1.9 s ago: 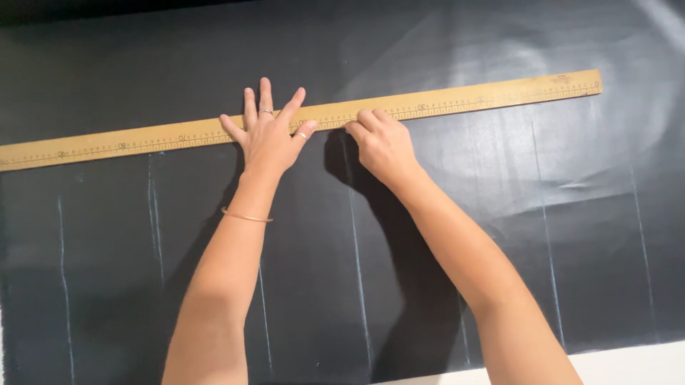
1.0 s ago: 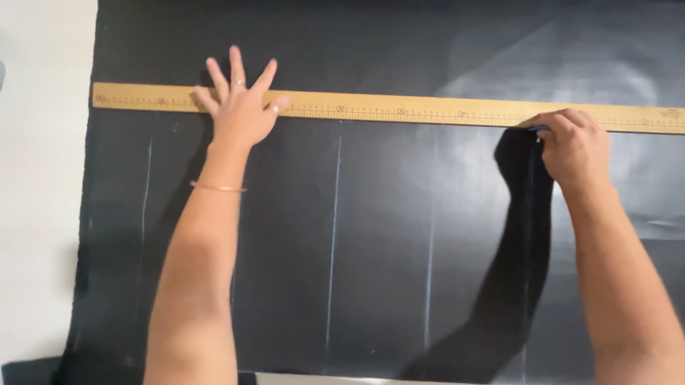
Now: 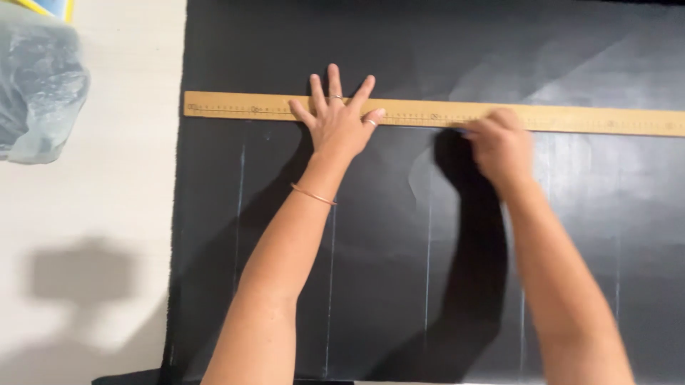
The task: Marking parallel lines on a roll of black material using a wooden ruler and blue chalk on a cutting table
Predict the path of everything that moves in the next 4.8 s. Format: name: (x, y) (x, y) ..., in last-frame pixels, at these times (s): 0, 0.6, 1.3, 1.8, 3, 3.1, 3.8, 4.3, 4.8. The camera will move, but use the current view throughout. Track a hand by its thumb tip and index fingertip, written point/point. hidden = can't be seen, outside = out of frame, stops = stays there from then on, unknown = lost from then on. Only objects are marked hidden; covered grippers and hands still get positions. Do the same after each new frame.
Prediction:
long wooden ruler: (495, 117) (494, 114) (457, 107) (401, 108) (500, 116) (508, 109) outside outside outside
blue tailor's chalk: (463, 132) (485, 128) (418, 119) (215, 116) (670, 257) outside outside outside outside
left hand: (381, 111)/(372, 79) (221, 93)/(234, 84) (200, 92)/(222, 87) (206, 94)/(225, 90) (408, 132)/(421, 95) (429, 120)/(448, 92) (653, 106)/(670, 89) (650, 135)/(665, 117) (684, 134)/outside
right hand: (472, 130)/(465, 127) (490, 129)/(489, 125) (416, 121)/(419, 112) (220, 115)/(213, 112) (663, 260)/(675, 257) outside outside outside outside

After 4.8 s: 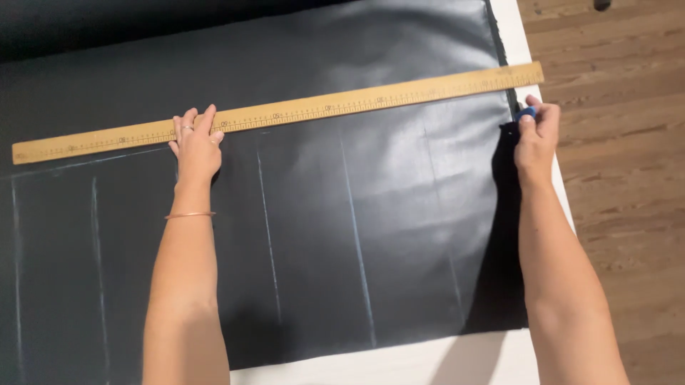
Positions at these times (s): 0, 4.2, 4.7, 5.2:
long wooden ruler: (276, 113) (296, 117) stops
blue tailor's chalk: (526, 113) hidden hidden (562, 73)
left hand: (219, 134)/(215, 110) (158, 161)/(158, 135) (155, 158)/(161, 132) (165, 154)/(162, 130)

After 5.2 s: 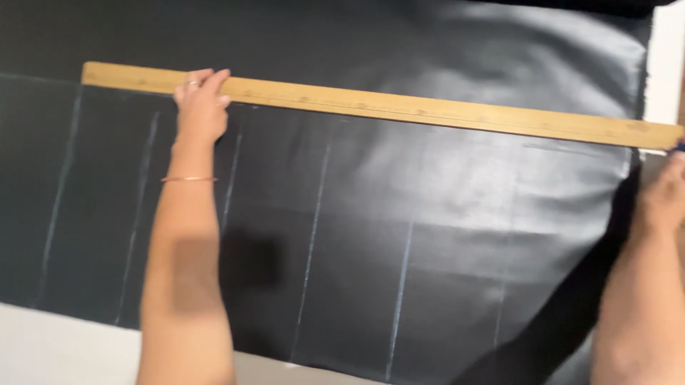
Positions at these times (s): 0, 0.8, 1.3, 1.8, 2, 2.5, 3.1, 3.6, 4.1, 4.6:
long wooden ruler: (364, 104) (356, 104) (357, 103) (347, 101) (361, 113) (358, 113) (363, 107) stops
blue tailor's chalk: (680, 147) (680, 152) (681, 153) (642, 153) (682, 172) outside outside (653, 197) (636, 229) (657, 281)
left hand: (221, 100)/(226, 74) (224, 96)/(223, 73) (216, 97)/(222, 74) (193, 95)/(204, 69) (203, 105)/(225, 80) (207, 107)/(221, 81) (230, 142)/(211, 103) (311, 336)/(291, 306) (313, 376)/(306, 351) (345, 377)/(323, 361)
right hand: (669, 155)/(666, 159) outside outside (626, 140)/(634, 132) (679, 173)/(674, 157) outside outside (641, 199)/(641, 194) (638, 235)/(633, 227) (659, 286)/(663, 283)

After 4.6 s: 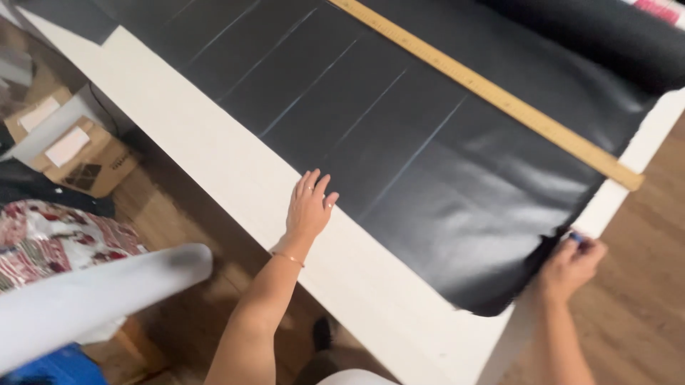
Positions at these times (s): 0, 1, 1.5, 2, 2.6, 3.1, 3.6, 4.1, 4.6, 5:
long wooden ruler: (449, 67) (449, 67) (443, 57) (414, 55) (401, 190) (323, 230) (291, 237) (300, 243) stops
blue tailor's chalk: (577, 238) (662, 187) (657, 166) (565, 137) (561, 140) (492, 136) (478, 147) hidden hidden hidden
left hand: (336, 196)/(329, 178) (452, 276)/(429, 256) (460, 275)/(440, 258) (461, 283)/(447, 272) (397, 255)/(383, 235) (333, 251)/(323, 234) (300, 250)/(287, 235) (304, 262)/(292, 247) (304, 264)/(292, 248) (299, 266)/(287, 250)
right hand: (576, 241)/(580, 242) (636, 190)/(654, 188) (639, 188)/(652, 168) (560, 160)/(569, 137) (566, 158)/(560, 141) (484, 141)/(492, 136) (471, 145)/(462, 133) (443, 139)/(433, 122) (443, 140)/(433, 126) (441, 135)/(431, 128)

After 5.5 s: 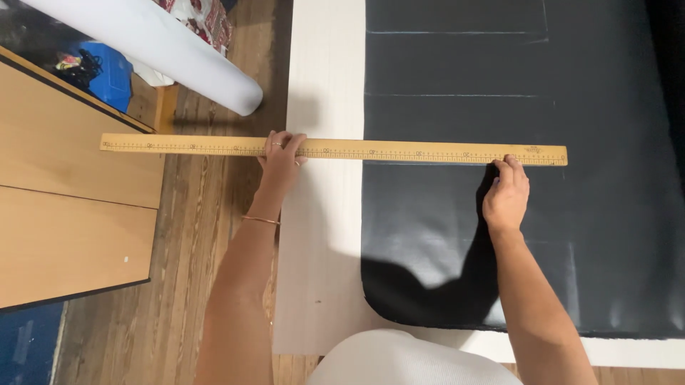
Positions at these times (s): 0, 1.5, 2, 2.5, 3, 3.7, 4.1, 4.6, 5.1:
long wooden ruler: (330, 149) (331, 179) (469, 129) (527, 99) (584, 89) (602, 79) (606, 76) (611, 79) (611, 96)
blue tailor's chalk: hidden hidden (517, 229) (602, 275) hidden hidden hidden hidden hidden
left hand: (305, 160)/(306, 139) (283, 203)/(278, 182) (382, 207)/(378, 192) (509, 156)/(500, 130) (563, 195)/(569, 171) (570, 213)/(573, 187) (572, 209)/(575, 183) (552, 232)/(555, 204) (550, 277)/(542, 242)
right hand: (497, 179)/(496, 163) (500, 179)/(497, 165) (506, 219)/(498, 214) (582, 273)/(587, 268) (603, 323)/(598, 306) (564, 342)/(588, 305) (565, 363)/(588, 322) (572, 361)/(586, 334) (575, 365)/(587, 356)

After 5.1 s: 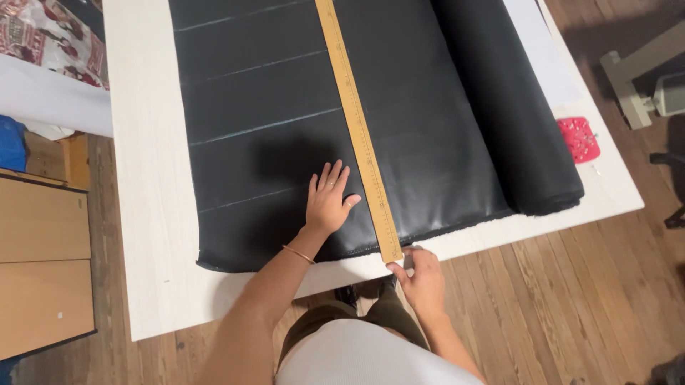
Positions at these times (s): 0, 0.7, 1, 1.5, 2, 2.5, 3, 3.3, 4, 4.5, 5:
long wooden ruler: (329, 24) (333, 41) (334, 45) (333, 38) (331, 36) (331, 34) (336, 40) (333, 33) (331, 6) outside outside
left hand: (359, 197)/(346, 169) (378, 223)/(372, 185) (379, 215)/(370, 178) (378, 212)/(368, 173) (377, 211)/(368, 171) (377, 211)/(368, 171) (379, 210)/(369, 170) (379, 210)/(369, 170) (392, 181)/(376, 152) (384, 164)/(379, 138) (381, 164)/(380, 139)
right hand: (389, 266)/(406, 257) (392, 259)/(403, 252) (399, 252)/(406, 255) (399, 250)/(410, 257) (400, 249)/(410, 256) (399, 249)/(411, 256) (400, 248)/(411, 255) (401, 253)/(402, 229) (405, 253)/(398, 237) (403, 247)/(400, 237) (408, 245)/(401, 234)

